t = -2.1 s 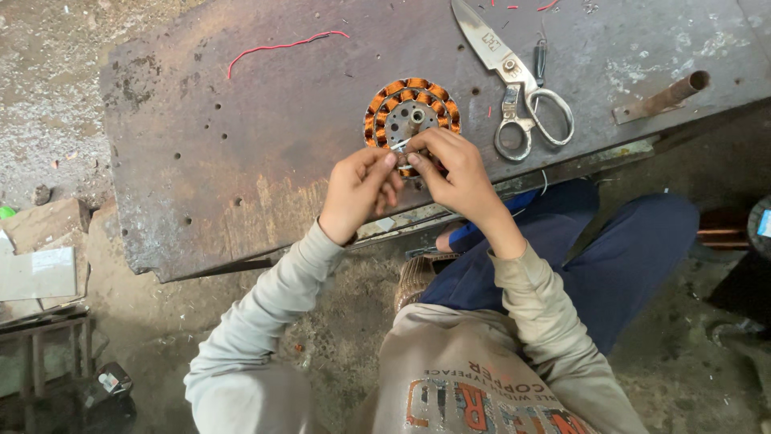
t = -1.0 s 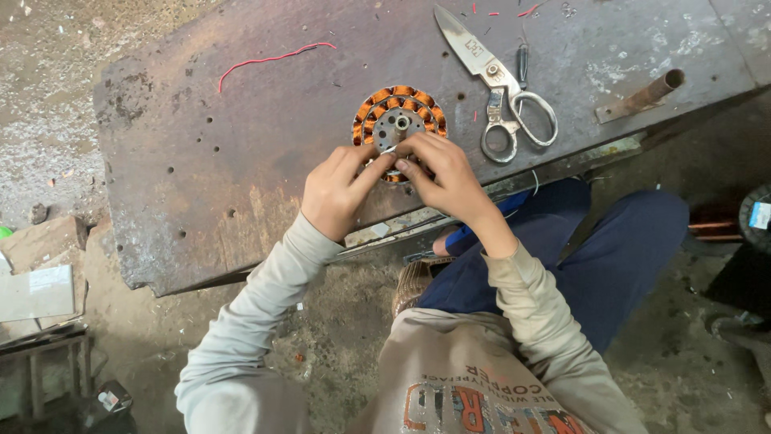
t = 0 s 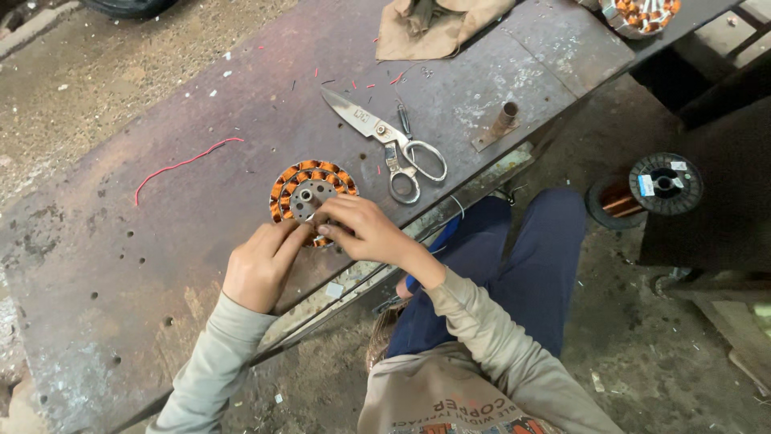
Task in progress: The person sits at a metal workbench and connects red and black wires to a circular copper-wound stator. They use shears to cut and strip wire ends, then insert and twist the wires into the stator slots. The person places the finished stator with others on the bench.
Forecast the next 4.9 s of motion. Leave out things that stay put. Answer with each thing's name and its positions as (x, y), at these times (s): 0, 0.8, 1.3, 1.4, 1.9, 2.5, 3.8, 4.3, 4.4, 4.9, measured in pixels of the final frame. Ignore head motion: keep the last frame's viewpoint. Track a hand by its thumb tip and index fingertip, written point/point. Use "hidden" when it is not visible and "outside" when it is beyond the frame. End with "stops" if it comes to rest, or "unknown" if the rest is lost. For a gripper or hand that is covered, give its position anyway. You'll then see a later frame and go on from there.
copper-wound stator with red leads: (313, 200) (319, 194) (314, 190) (314, 190) (318, 181) (317, 180) (311, 211) (309, 212) (310, 214) (310, 218)
left hand: (291, 247)/(304, 222) (304, 241)/(313, 217) (312, 226)/(322, 234) (308, 233)/(308, 224) (314, 217)/(315, 223) (311, 219)/(305, 209) (303, 245)/(311, 245) (295, 238)/(285, 237) (297, 242)/(286, 236) (299, 237)/(293, 235)
right hand: (321, 232)/(319, 221) (326, 228)/(325, 218) (322, 223)/(321, 214) (322, 223)/(321, 212) (326, 218)/(325, 206) (326, 214)/(326, 203) (336, 210)/(334, 204) (331, 217)/(331, 199) (332, 217)/(332, 200) (334, 222)/(331, 206)

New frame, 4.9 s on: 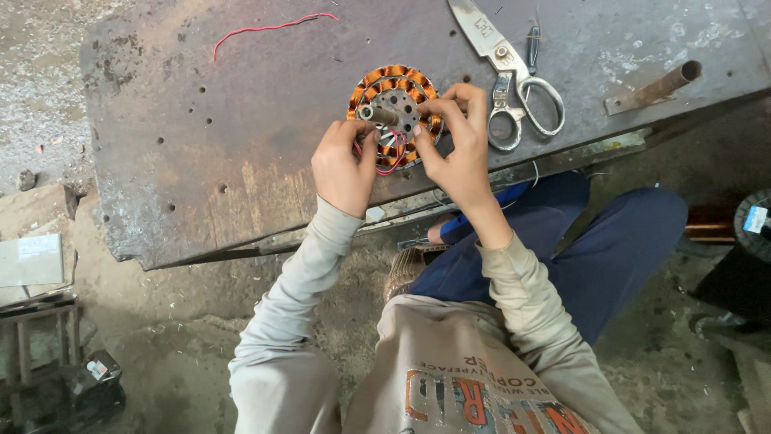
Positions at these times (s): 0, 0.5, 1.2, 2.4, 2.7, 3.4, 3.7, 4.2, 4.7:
copper-wound stator with red leads: (394, 115) (393, 111) (391, 106) (375, 121) (380, 114) (396, 108) (401, 104) (400, 107) (402, 101)
left hand: (374, 132)/(369, 129) (376, 131)/(370, 124) (376, 130)/(368, 125) (377, 126)/(369, 123) (379, 124)/(371, 116) (386, 125)/(382, 113) (388, 115)/(383, 102) (389, 109)/(387, 100) (382, 103)/(378, 89)
right hand: (419, 128)/(424, 109) (421, 128)/(423, 109) (412, 123)/(417, 106) (374, 120)/(360, 90) (358, 116)/(348, 92) (362, 85)/(371, 69) (369, 87)/(378, 71) (382, 83)/(389, 70) (409, 50)/(417, 41)

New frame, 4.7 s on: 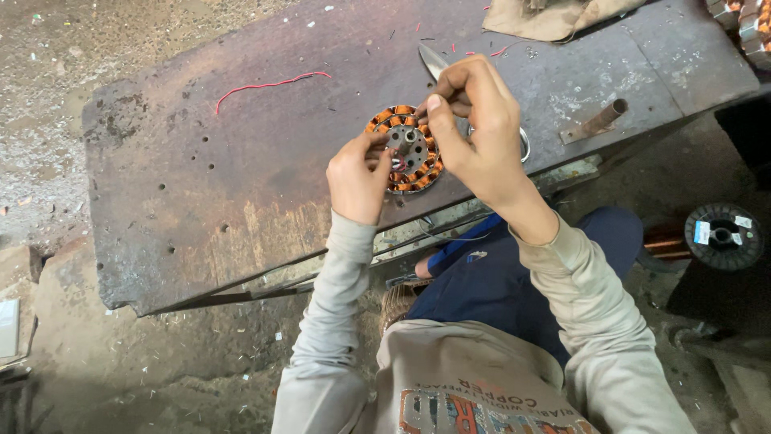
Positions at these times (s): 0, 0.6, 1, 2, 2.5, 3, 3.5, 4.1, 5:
thin black hooked wire: (420, 119) (427, 103) (420, 107) hidden hidden hidden hidden hidden (374, 114)
left hand: (387, 152)/(383, 140) (403, 164)/(379, 148) (390, 158)/(384, 141) (401, 161)/(396, 141) (402, 164)/(397, 144) (392, 150)/(395, 135) (396, 158)/(400, 144) (404, 154)/(402, 147) (401, 158)/(397, 151)
right hand: (435, 101)/(441, 94) (470, 46)/(485, 52) (458, 45)/(465, 46) (394, 124)/(390, 130) (403, 114)/(411, 133) (406, 106)/(415, 123) (405, 111)/(418, 130) (404, 117)/(409, 131) (424, 120)/(428, 107)

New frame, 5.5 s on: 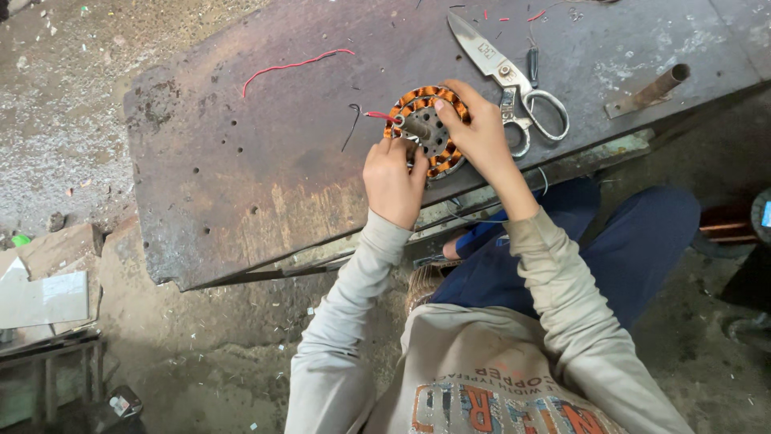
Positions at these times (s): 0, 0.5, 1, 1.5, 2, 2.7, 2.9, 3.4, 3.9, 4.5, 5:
copper-wound stator with red leads: (428, 130) (428, 130) (429, 124) (436, 119) (436, 126) (439, 74) (468, 61) (442, 75) (464, 91) (449, 83) (447, 95)
left hand: (420, 151)/(413, 149) (422, 148)/(414, 144) (424, 146)/(417, 144) (408, 142)/(404, 134) (412, 171)/(410, 156) (462, 67)/(471, 42) (454, 73)/(462, 52) (436, 54)/(434, 35) (455, 63)/(455, 44) (469, 69)/(468, 44) (456, 71)/(461, 52)
right hand: (441, 104)/(447, 86) (438, 105)/(442, 85) (441, 100)/(445, 80) (448, 91)/(453, 72) (450, 95)/(458, 73) (331, 102)/(304, 80) (360, 78)/(292, 35) outside (463, 71)/(482, 54) (488, 59)/(495, 54) (480, 75)/(494, 67)

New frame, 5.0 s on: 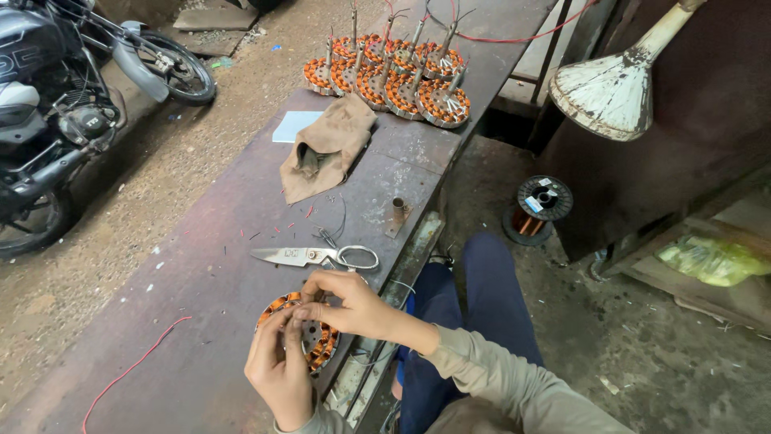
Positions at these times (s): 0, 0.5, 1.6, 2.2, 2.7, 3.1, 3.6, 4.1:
copper-wound stator with red leads: (298, 334) (295, 336) (321, 355) (425, 241) (545, 50) (482, 50) (480, 26) outside
left hand: (294, 320)/(289, 311) (261, 333)/(270, 324) outside/(253, 424) (277, 394)/(273, 396) (310, 274)/(304, 277) (422, 181)/(416, 190) (523, 153)/(518, 169) (526, 115)/(517, 127)
right hand: (303, 311)/(309, 303) (313, 296)/(311, 300) (309, 373)/(315, 353) (419, 219)/(423, 222) (545, 48)/(546, 51) (481, 52)/(477, 51) (471, 19)/(474, 29) outside

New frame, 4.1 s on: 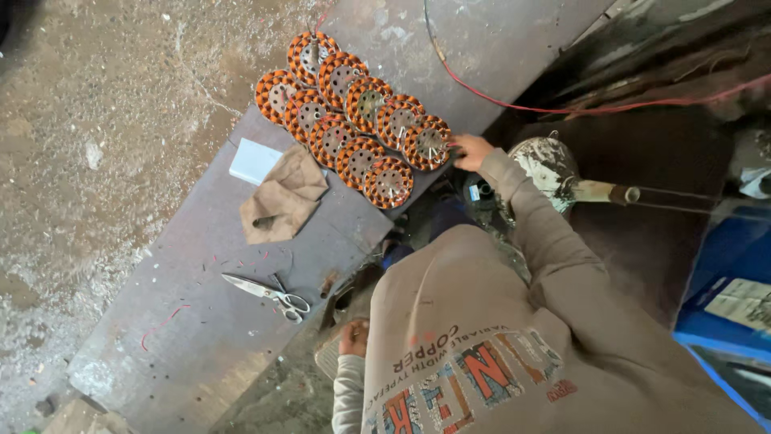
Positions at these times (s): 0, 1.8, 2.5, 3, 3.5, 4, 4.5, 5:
black and red test cable: (431, 39) (487, 67) (528, 94) (516, 69) (502, 72) (524, 120) (483, 174) (466, 173)
left hand: (370, 307)/(366, 303) (498, 91)/(507, 79) (535, 84)/(562, 80) (622, 87)/(620, 79) (607, 83)/(605, 74) (587, 128)/(584, 125) (491, 172)/(491, 167) (442, 138)/(447, 145)

